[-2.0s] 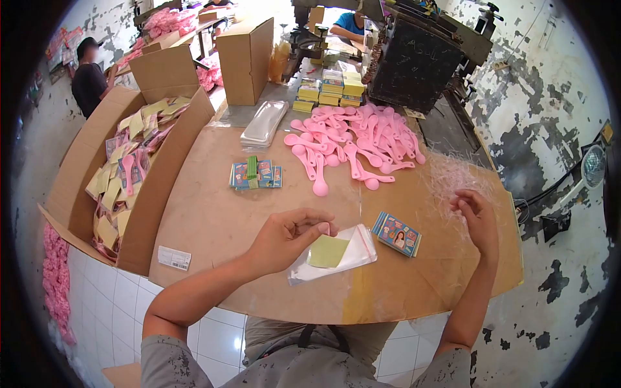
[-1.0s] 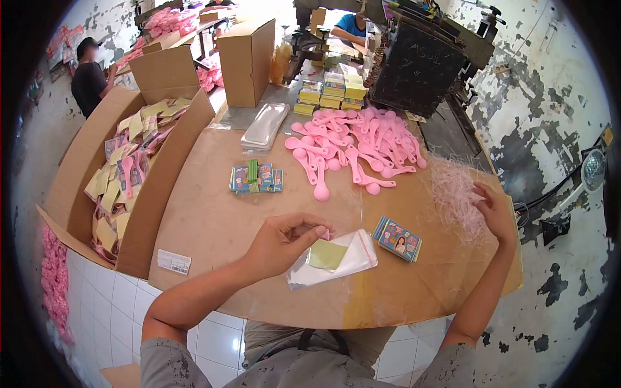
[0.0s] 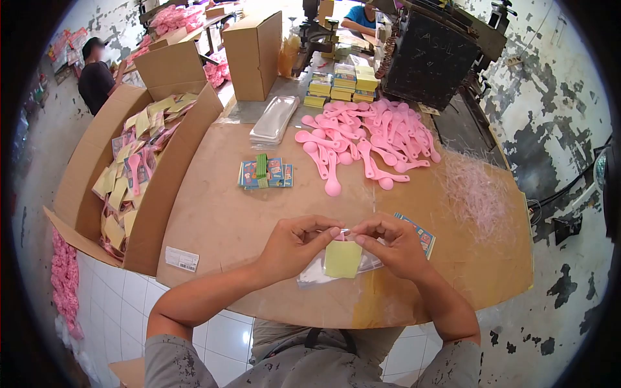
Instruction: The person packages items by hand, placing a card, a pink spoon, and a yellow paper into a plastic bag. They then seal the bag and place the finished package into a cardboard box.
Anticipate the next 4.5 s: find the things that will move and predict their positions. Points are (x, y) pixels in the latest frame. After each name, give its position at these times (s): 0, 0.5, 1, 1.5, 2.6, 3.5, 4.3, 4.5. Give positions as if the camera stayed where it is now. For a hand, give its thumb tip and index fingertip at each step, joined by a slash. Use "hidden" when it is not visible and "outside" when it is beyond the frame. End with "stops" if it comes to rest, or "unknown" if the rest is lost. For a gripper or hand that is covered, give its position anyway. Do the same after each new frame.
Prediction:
clear packet with yellow-backed card and pink spoon: (343, 258) (351, 258) (348, 260) (349, 245) hidden hidden hidden hidden
clear plastic bag: hidden hidden hidden hidden (348, 254) (340, 258) (335, 257) (335, 259)
blue picture card with yellow back: (419, 236) (419, 236) (419, 236) (419, 236) (415, 235) (388, 226) (368, 227) (369, 229)
left hand: (333, 235)/(338, 229) (333, 235)/(344, 227) (338, 236)/(345, 226) (337, 243)/(342, 229) (340, 246)/(340, 232) (335, 243)/(336, 236) (327, 240)/(327, 233) (328, 240)/(330, 234)
right hand: (358, 241)/(354, 232) (373, 236)/(367, 234) (370, 234)/(365, 222) (372, 239)/(368, 218) (422, 229)/(425, 221) (382, 241)/(379, 230) (375, 245)/(371, 235) (377, 246)/(373, 234)

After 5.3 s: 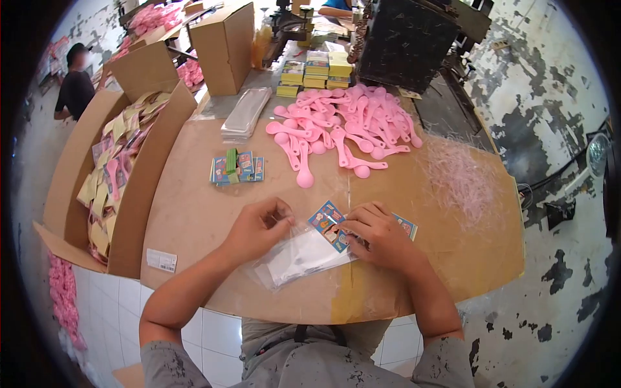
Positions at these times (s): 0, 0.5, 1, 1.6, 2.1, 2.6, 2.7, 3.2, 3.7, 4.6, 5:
clear plastic bag: (296, 248) (305, 242) (312, 250) (293, 251) (297, 255) (286, 267) (282, 276) (296, 266) (284, 271) (291, 260) (297, 258)
blue picture card with yellow back: (333, 226) (346, 214) (320, 241) (287, 249) (287, 258) (274, 275) (266, 287) (275, 282) (263, 287) (280, 266) (293, 263)
pink plastic spoon: (368, 164) (368, 164) (368, 164) (365, 163) (336, 229) (285, 267) (282, 276) (302, 258) (304, 248) (306, 234) (312, 234)
left hand: (291, 223)/(292, 221) (304, 229)/(305, 203) (312, 247)/(319, 216) (303, 232)/(310, 209) (304, 234)/(313, 223) (299, 243)/(318, 232) (300, 244)/(317, 229) (304, 257)/(315, 225) (297, 243)/(302, 215) (296, 229)/(308, 213) (299, 228)/(311, 222)
right hand: (352, 238)/(342, 228) (361, 222)/(355, 200) (335, 228)/(333, 220) (374, 168)/(372, 157) (348, 226)/(336, 220) (331, 234)/(303, 197) (310, 256)/(299, 243) (313, 237)/(315, 225) (305, 230)/(301, 218) (488, 196)/(485, 179) (483, 189)/(481, 172)

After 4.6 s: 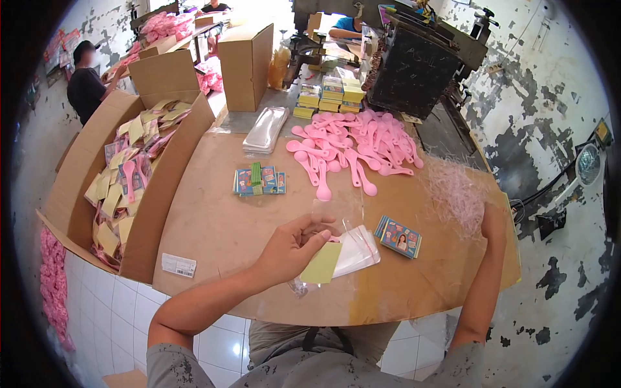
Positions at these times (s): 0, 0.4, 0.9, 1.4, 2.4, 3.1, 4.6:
clear plastic bag: (320, 262) (320, 262) (319, 262) (325, 262) (339, 255) (338, 256) (144, 128)
blue picture card with yellow back: (321, 262) (320, 262) (320, 262) (325, 262) (339, 256) (338, 257) (144, 128)
pink plastic spoon: (333, 240) (339, 240) (340, 238) (347, 240) (351, 230) hidden hidden
left hand: (326, 234)/(335, 221) (326, 234)/(335, 230) (325, 230)/(331, 229) (328, 235)/(332, 233) (324, 235)/(326, 227) (325, 237)/(328, 231) (330, 251)/(331, 232)
right hand: (482, 209)/(479, 195) (478, 203)/(476, 189) (466, 200)/(469, 192) (416, 217)/(413, 196) (357, 234)/(351, 229) (361, 236)/(355, 231) (409, 231)/(407, 222)

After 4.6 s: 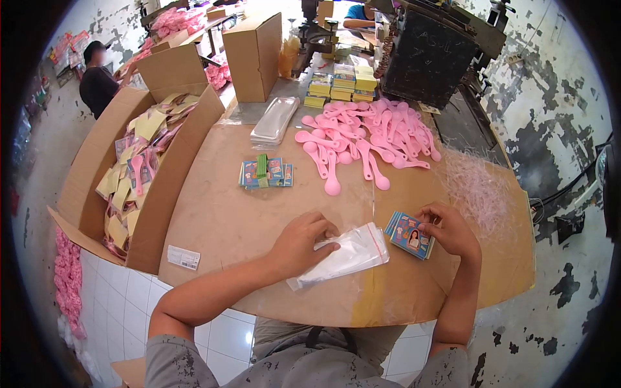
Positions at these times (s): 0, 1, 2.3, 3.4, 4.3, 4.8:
clear plastic bag: (344, 255) (312, 242) (336, 251) (317, 259) (318, 252) (327, 264)
blue picture card with yellow back: (411, 236) (364, 241) (348, 243) (304, 257) (306, 253) (315, 270)
pink plastic spoon: hidden hidden hidden hidden (368, 214) (345, 244)
bunch of pink plastic spoons: (338, 153) (338, 153) (338, 153) (338, 162) (367, 182) (367, 182)
left hand: (335, 249)/(337, 228) (325, 220)/(322, 197) (339, 245)/(343, 224) (332, 244)/(337, 224) (331, 235)/(332, 212) (338, 250)/(345, 235)
right hand: (422, 230)/(420, 219) (373, 243)/(369, 232) (368, 237)/(365, 214) (318, 157)/(314, 138) (381, 218)/(372, 210) (356, 231)/(342, 210)

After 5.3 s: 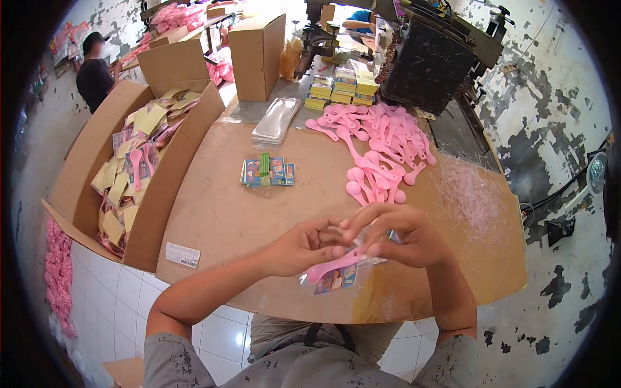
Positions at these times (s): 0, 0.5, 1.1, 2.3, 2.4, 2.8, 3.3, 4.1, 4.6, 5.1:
clear plastic bag: (334, 272) (339, 250) (329, 268) (331, 268) (333, 269) (339, 261) (341, 262) (343, 250) (347, 251) (346, 245)
blue picture card with yellow back: (336, 277) (342, 256) (329, 272) (331, 269) (333, 269) (339, 262) (341, 263) (343, 251) (347, 251) (346, 245)
pink plastic spoon: (334, 265) (345, 244) hidden (326, 290) (328, 292) (335, 283) (334, 286) (340, 274) (345, 275) (345, 271)
left hand: (342, 249)/(355, 227) (343, 247)/(352, 223) (336, 249)/(342, 220) (341, 246)/(346, 214) (342, 248)/(347, 217) (342, 239)/(346, 226) (338, 240)/(343, 234) (334, 234)/(339, 228) (332, 232)/(344, 225) (333, 229)/(341, 219)
right hand: (369, 256)/(363, 252) (361, 227)/(361, 219) (347, 226)/(346, 213) (495, 214)/(495, 203) (486, 212)/(486, 196) (492, 217)/(493, 199) (488, 198)/(489, 187) (361, 234)/(359, 229) (374, 238)/(366, 230) (363, 244)/(360, 228)

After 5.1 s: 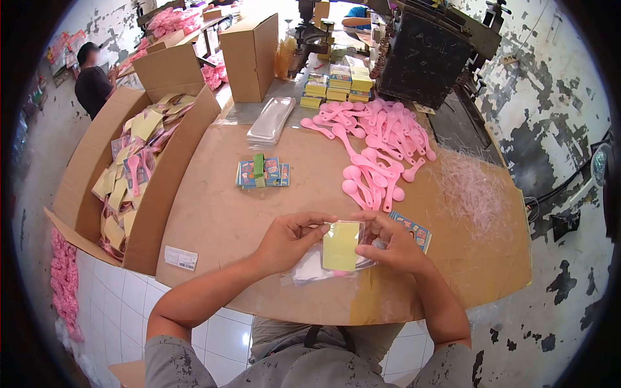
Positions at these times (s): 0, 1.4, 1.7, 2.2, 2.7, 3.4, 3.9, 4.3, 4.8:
clear plastic bag: hidden (341, 255) (322, 249) (324, 250) (335, 252) (326, 254) (319, 251) stops
blue picture card with yellow back: (415, 232) (407, 229) (374, 239) (369, 232) (353, 245) (323, 249) (310, 249) (304, 248) (306, 253)
pink plastic spoon: hidden hidden hidden hidden hidden hidden (365, 189) (364, 207) (362, 216)
left hand: (327, 229)/(335, 219) (332, 243)/(331, 230) (331, 231)/(331, 217) (333, 234)/(332, 210) (335, 244)/(339, 222) (335, 251)/(341, 228) (330, 237)/(335, 220) (328, 232)/(332, 217) (331, 242)/(338, 224)
right hand: (358, 245)/(355, 229) (411, 222)/(412, 211) (380, 233)/(379, 223) (378, 227)/(378, 218) (366, 242)/(363, 233) (351, 252)/(349, 239) (366, 195)/(366, 186) (391, 205)/(385, 200) (393, 210)/(384, 204)

